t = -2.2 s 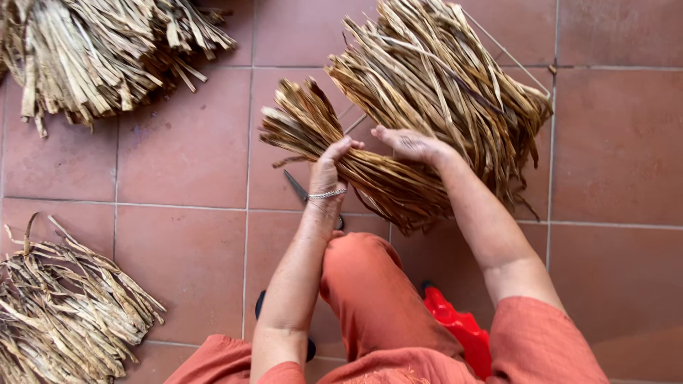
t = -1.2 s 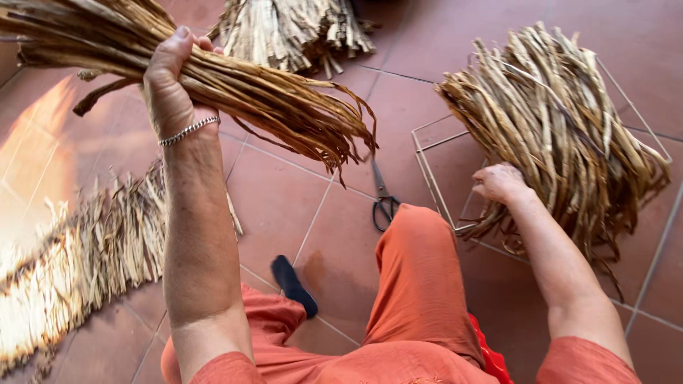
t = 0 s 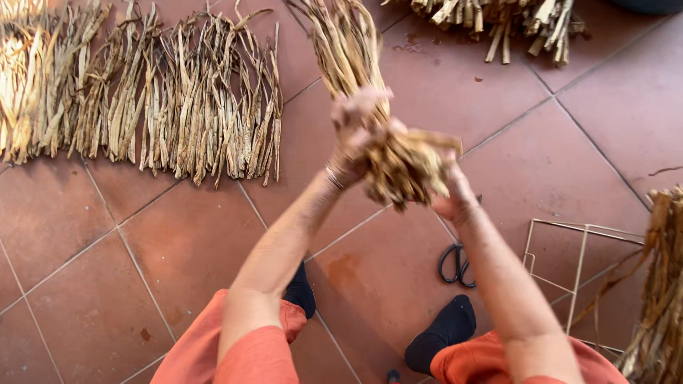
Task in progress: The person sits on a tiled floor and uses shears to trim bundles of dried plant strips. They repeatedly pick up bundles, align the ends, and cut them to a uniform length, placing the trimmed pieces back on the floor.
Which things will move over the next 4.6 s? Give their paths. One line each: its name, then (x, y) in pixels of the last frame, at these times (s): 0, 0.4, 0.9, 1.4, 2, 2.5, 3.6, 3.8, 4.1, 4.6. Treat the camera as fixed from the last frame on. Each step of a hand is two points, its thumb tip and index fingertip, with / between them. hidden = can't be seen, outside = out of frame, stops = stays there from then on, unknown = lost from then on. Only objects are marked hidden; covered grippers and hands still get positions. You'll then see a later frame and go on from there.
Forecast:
bundle of dried plant strips: (368, 107) (352, 138) (348, 141) (358, 140) (357, 144) (358, 147) (349, 139) (350, 139) (352, 163) (352, 163)
left hand: (381, 135)/(390, 122) (349, 216)/(373, 189) (363, 193)/(362, 199) (353, 184)/(346, 184) (309, 182)/(311, 181) (348, 185)/(333, 184) (358, 209)/(352, 187) (353, 202)/(347, 184) (377, 221)/(376, 211) (377, 239)/(379, 229)
right hand: (451, 140)/(405, 147) (397, 187)/(379, 194) (361, 202)/(372, 195) (391, 184)/(393, 180) (423, 176)/(423, 172) (412, 191)/(425, 186) (409, 192)/(424, 180) (423, 183)/(436, 172) (488, 177)/(500, 161) (572, 281)/(677, 286)

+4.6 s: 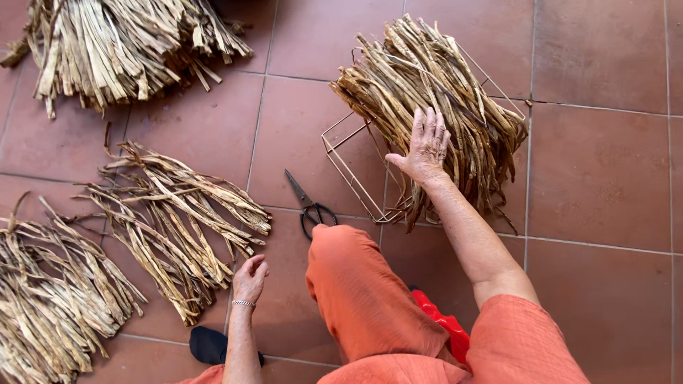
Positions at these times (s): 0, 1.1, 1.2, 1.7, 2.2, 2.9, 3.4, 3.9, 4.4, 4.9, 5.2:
bundle of dried plant strips: hidden (411, 121) (411, 118) (414, 116) (384, 156) (378, 168) (218, 158) (17, 197) (30, 291) (276, 269) (257, 219)
left hand: (269, 258)/(266, 251) (267, 277)/(266, 273) (268, 276)/(266, 271) (304, 206)/(304, 196) (370, 137)/(369, 130) (354, 143)/(361, 145) (173, 139)/(163, 122) outside outside/(5, 281) (301, 299)/(294, 288) (231, 281)/(205, 252)
right hand: (388, 157)/(418, 107) (396, 84)/(397, 75) (395, 87)/(394, 81) (389, 94)/(392, 93) (356, 151)/(361, 123) (413, 184)/(415, 151) (421, 182)/(426, 159) (405, 167)/(395, 152) (252, 296)/(216, 295) (246, 247)/(243, 249) (243, 240)/(240, 226)

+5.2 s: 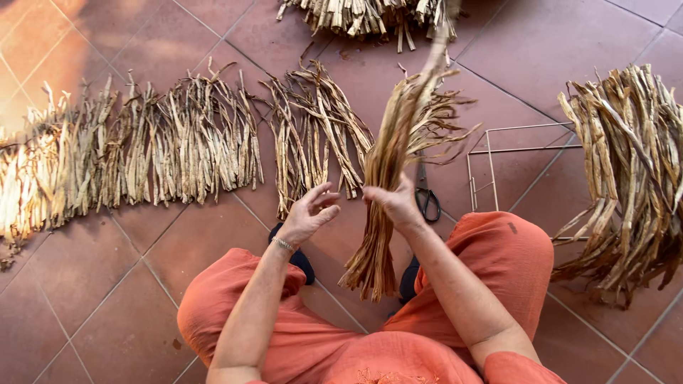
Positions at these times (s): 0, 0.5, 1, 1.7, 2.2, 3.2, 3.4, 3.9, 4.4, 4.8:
bundle of dried plant strips: (390, 181) (344, 214) (346, 246) (310, 212) (305, 212) (280, 210) (275, 206) (262, 191) (280, 178) (294, 173)
black-handled metal shears: (424, 192) (424, 192) (424, 192) (424, 192) (424, 192) (424, 185) (422, 185) (396, 158) (351, 203) (373, 192)
left hand: (340, 215)/(331, 181) (332, 188)/(324, 171) (346, 230)/(337, 196) (307, 193)/(302, 171) (303, 187)/(296, 162) (286, 203)/(278, 192) (281, 199)/(273, 187) (259, 168)/(255, 161) (291, 172)/(282, 158) (308, 178)/(297, 158)
right hand: (368, 190)/(372, 178) (354, 238)/(350, 221) (355, 267)/(346, 257) (338, 243)/(328, 216) (323, 250)/(316, 224) (415, 199)/(429, 186) (414, 192)/(434, 185) (398, 157)/(393, 161) (360, 221)/(355, 193) (382, 214)/(370, 192)

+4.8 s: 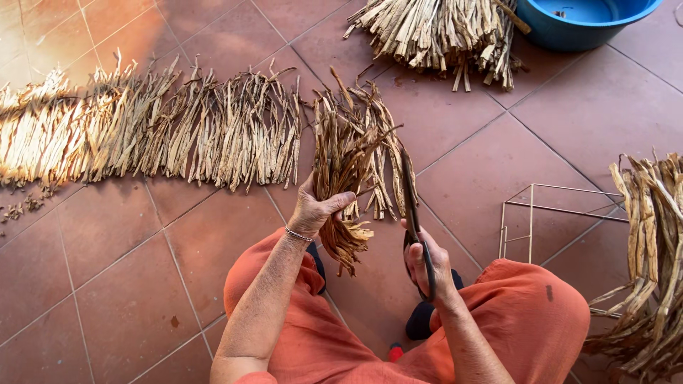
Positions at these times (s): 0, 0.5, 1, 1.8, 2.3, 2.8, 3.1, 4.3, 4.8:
bundle of dried plant strips: (338, 187) (352, 204) (352, 207) (352, 210) (361, 210) (339, 218) (338, 220) (346, 223) (334, 219)
black-handled metal shears: (414, 224) (420, 235) (414, 239) (429, 235) (446, 232) (435, 241) (425, 245) (419, 251) (418, 251)
left hand: (351, 195)/(344, 173) (363, 213)/(360, 187) (360, 209)/(360, 192) (361, 217)/(363, 192) (371, 230)/(373, 206) (340, 213)/(340, 204) (338, 216)/(338, 209) (346, 231)/(349, 219) (334, 217)/(334, 206)
right hand: (416, 247)/(405, 222) (406, 253)/(423, 214) (407, 254)/(407, 228) (420, 253)/(417, 224) (425, 247)/(447, 217) (433, 261)/(429, 226) (426, 261)/(414, 232) (409, 269)/(408, 238) (422, 275)/(413, 243)

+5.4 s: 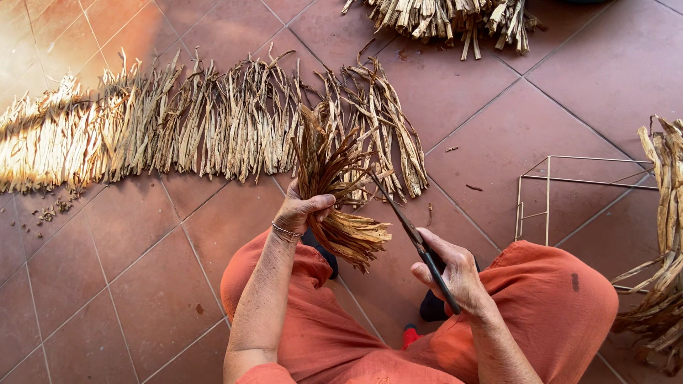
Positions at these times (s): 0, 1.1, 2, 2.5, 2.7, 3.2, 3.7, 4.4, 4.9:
bundle of dried plant strips: (329, 197) (334, 194) (334, 193) (337, 194) (336, 194) (334, 192) (341, 192) (315, 178) (320, 184)
black-handled metal shears: (416, 240) (408, 249) (407, 246) (404, 248) (400, 248) (397, 245) (395, 243) (423, 253) (385, 240)
left hand: (330, 199)/(328, 185) (338, 189)/(340, 189) (338, 190)/(341, 189) (342, 193)/(344, 193) (343, 192)/(344, 193) (342, 189)/(343, 191) (354, 190)/(355, 190) (309, 169)/(315, 172) (300, 177)/(307, 173)
right hand: (412, 266)/(422, 228) (400, 271)/(405, 236) (401, 270)/(410, 230) (397, 267)/(404, 235) (394, 266)/(400, 234) (391, 267)/(400, 232) (398, 259)/(392, 243) (444, 245)/(405, 245) (407, 224)/(365, 240)

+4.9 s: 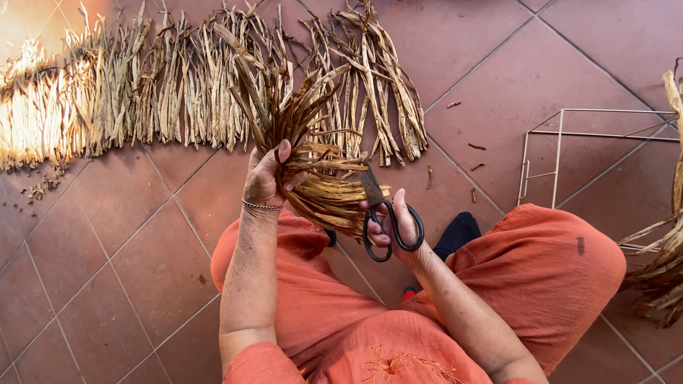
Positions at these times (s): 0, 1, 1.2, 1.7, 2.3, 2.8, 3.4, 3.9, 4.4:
bundle of dried plant strips: (297, 158) (169, 156) (184, 190) (235, 243) (229, 250) (232, 251) (236, 244) stops
black-handled metal shears: (381, 206) (440, 189) (445, 195) (450, 196) (444, 192) (443, 190) (410, 173) (394, 169) (348, 213)
single dried plant strip: hidden hidden hidden hidden hidden hidden (290, 270) (240, 255) (314, 239)
left hand: (284, 144)/(292, 138) (170, 138)/(162, 139) (151, 207)/(160, 210) (214, 298)/(221, 294) (275, 276)/(256, 277) (309, 253)/(281, 241) (295, 205)/(291, 206) (242, 213)/(241, 209) (306, 199)/(307, 195)
right hand: (404, 187)/(360, 207) (452, 174)/(429, 183) (452, 178)/(434, 189) (451, 178)/(439, 193) (442, 175)/(432, 192) (440, 175)/(433, 190) (404, 177)/(403, 171) (380, 155)/(380, 155) (348, 220)/(343, 201)

